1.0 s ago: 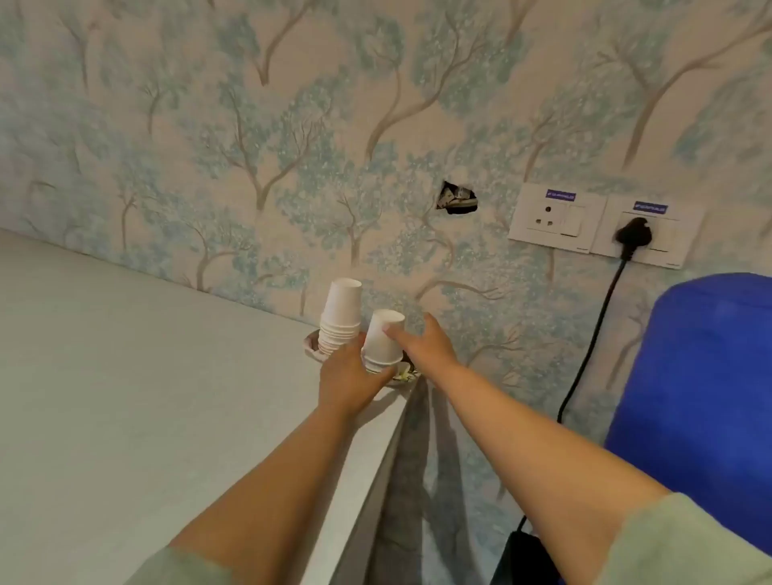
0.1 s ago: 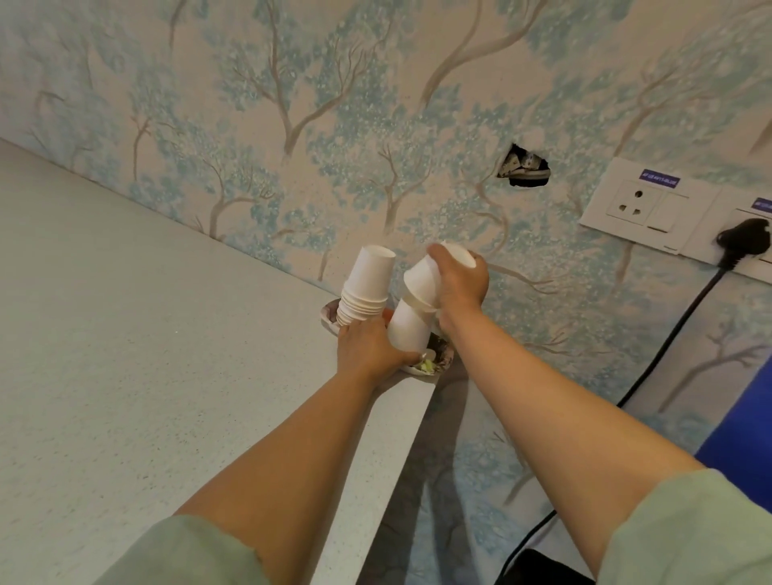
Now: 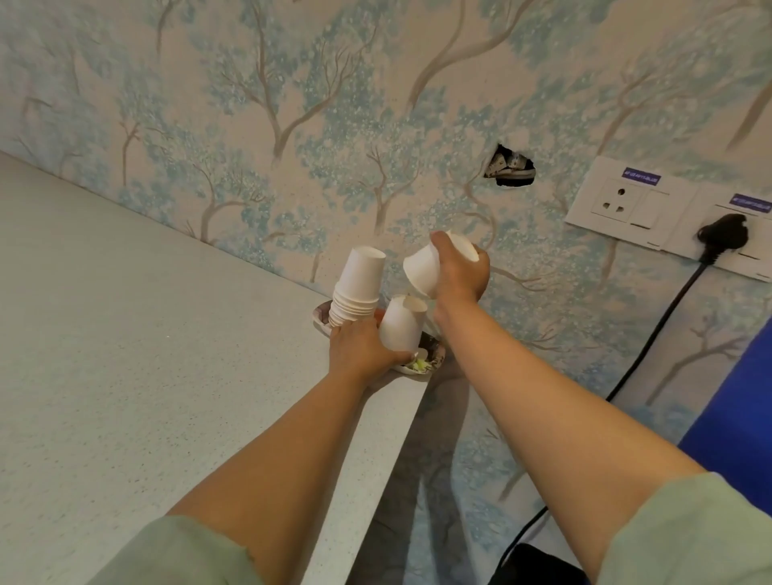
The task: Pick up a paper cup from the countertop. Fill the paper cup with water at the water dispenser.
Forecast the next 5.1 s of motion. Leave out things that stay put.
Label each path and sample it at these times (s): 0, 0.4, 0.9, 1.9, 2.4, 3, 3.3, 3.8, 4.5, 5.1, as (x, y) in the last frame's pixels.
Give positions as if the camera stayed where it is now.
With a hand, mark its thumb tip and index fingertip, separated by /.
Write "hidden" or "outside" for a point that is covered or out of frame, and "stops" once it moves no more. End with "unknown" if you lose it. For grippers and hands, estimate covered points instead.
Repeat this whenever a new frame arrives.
white paper cup: (434, 264) (468, 291) (544, 448) hidden hidden outside outside outside outside outside
left hand: (415, 355)/(390, 318) (421, 362)/(388, 320) (432, 477)/(365, 398) unknown
right hand: (432, 233)/(454, 243) (485, 263)/(482, 290) (592, 437)/(540, 431) unknown

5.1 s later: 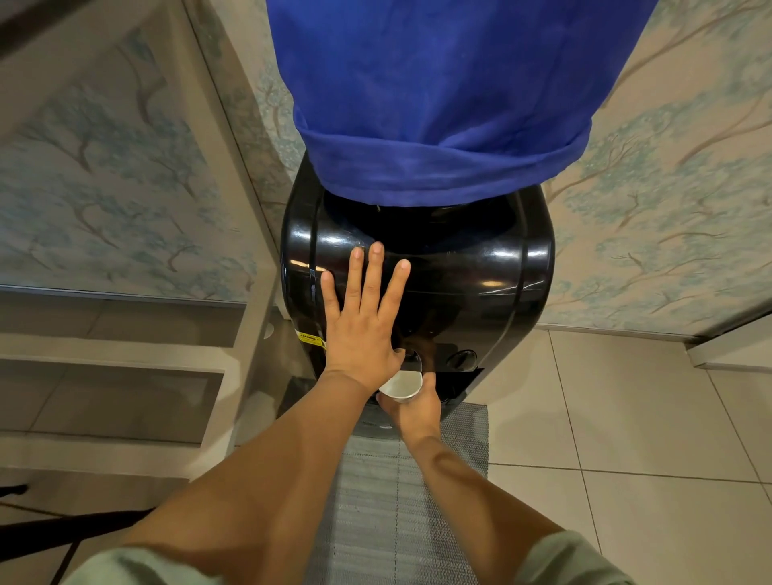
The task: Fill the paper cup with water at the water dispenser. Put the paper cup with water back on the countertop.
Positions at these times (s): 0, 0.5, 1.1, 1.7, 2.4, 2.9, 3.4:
white paper cup: (402, 386) (401, 392) (409, 424) (285, 384) hidden hidden hidden
left hand: (401, 345)/(396, 251) (402, 352)/(396, 253) (352, 358)/(380, 267) (48, 233)/(51, 100) unknown
right hand: (378, 388)/(404, 372) (381, 400)/(408, 379) (378, 449)/(424, 400) (232, 414)/(298, 341) unknown

